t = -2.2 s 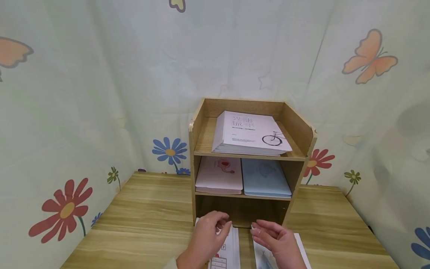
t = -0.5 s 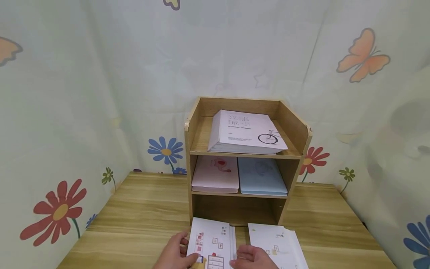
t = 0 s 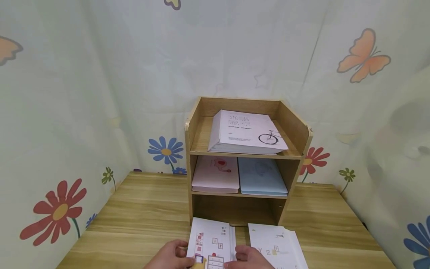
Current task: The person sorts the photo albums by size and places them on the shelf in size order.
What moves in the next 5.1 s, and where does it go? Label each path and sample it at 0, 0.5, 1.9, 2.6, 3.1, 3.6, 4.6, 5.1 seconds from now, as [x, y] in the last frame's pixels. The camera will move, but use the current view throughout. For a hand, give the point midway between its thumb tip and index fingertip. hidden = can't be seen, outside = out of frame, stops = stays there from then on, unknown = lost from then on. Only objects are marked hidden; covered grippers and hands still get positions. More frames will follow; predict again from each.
stack of small white albums with yellow armchair cover: [212, 249] [212, 249] [208, 246] [206, 244] [206, 241] [209, 239] [213, 235] [216, 235]
left hand: [190, 250] [191, 251] [188, 250] [184, 248] [184, 246] [184, 236] [184, 239] [188, 236]
right hand: [226, 253] [224, 251] [224, 244] [220, 248] [221, 244] [224, 242] [230, 240] [231, 241]

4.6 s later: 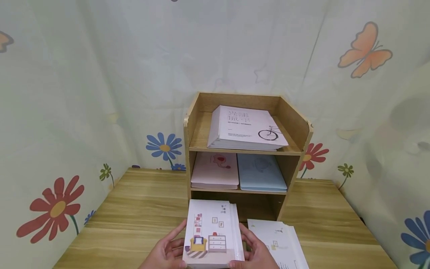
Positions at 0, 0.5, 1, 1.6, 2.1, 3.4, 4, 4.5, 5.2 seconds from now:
stack of small white albums with yellow armchair cover: [213, 232] [215, 231] [215, 230] [214, 228] [214, 227] [211, 224] [212, 223] [211, 220] [212, 214]
left hand: [184, 235] [187, 233] [187, 231] [187, 231] [186, 228] [190, 234] [194, 238] [195, 239] [195, 234]
right hand: [230, 236] [231, 237] [230, 236] [228, 236] [227, 236] [219, 240] [223, 243] [224, 242] [227, 237]

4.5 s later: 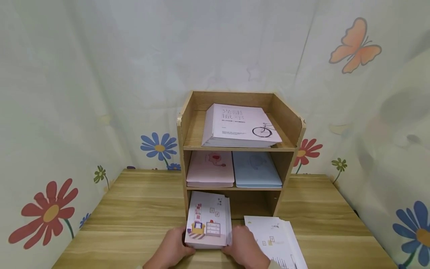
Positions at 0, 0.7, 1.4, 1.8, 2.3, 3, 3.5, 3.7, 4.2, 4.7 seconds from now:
stack of small white albums with yellow armchair cover: [208, 219] [209, 213] [209, 208] [209, 206] stops
left hand: [192, 238] [192, 233] [191, 228] [191, 224] [192, 224] [192, 221] [193, 220] [193, 220] [193, 219] [194, 223]
right hand: [221, 240] [224, 235] [225, 228] [226, 224] stops

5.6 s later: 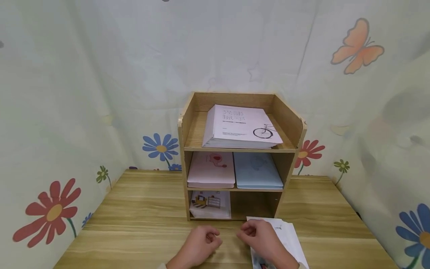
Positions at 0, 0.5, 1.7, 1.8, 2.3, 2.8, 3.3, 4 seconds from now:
stack of small white albums with blue tent cover: [282, 241] [282, 241] [282, 241] [272, 243] stops
left hand: [217, 236] [229, 245] [245, 253] [246, 252] [251, 254] [250, 254] [250, 254] [250, 250]
right hand: [233, 230] [249, 240] [278, 246] [280, 247] [289, 250] [292, 251] [289, 250] [287, 250]

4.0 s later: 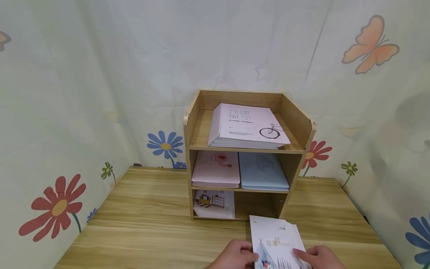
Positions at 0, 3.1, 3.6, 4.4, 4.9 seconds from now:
stack of small white albums with blue tent cover: [277, 244] [258, 235] [258, 230] [257, 226] [256, 223]
left hand: [254, 252] [228, 239] [231, 234] stops

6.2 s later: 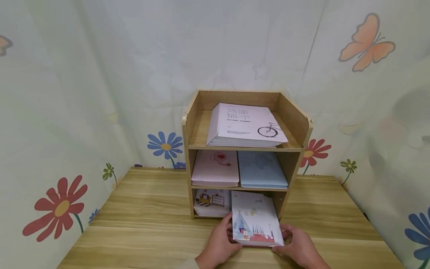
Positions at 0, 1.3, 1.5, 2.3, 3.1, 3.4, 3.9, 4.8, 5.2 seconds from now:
stack of small white albums with blue tent cover: [255, 217] [254, 213] [254, 212] [254, 208] [253, 205] stops
left hand: [232, 226] [234, 227] [233, 227] [233, 224] [231, 219] [231, 219] [230, 217] [230, 219] [229, 221]
right hand: [270, 234] [270, 232] [270, 232] [271, 227] [270, 222] [271, 221] stops

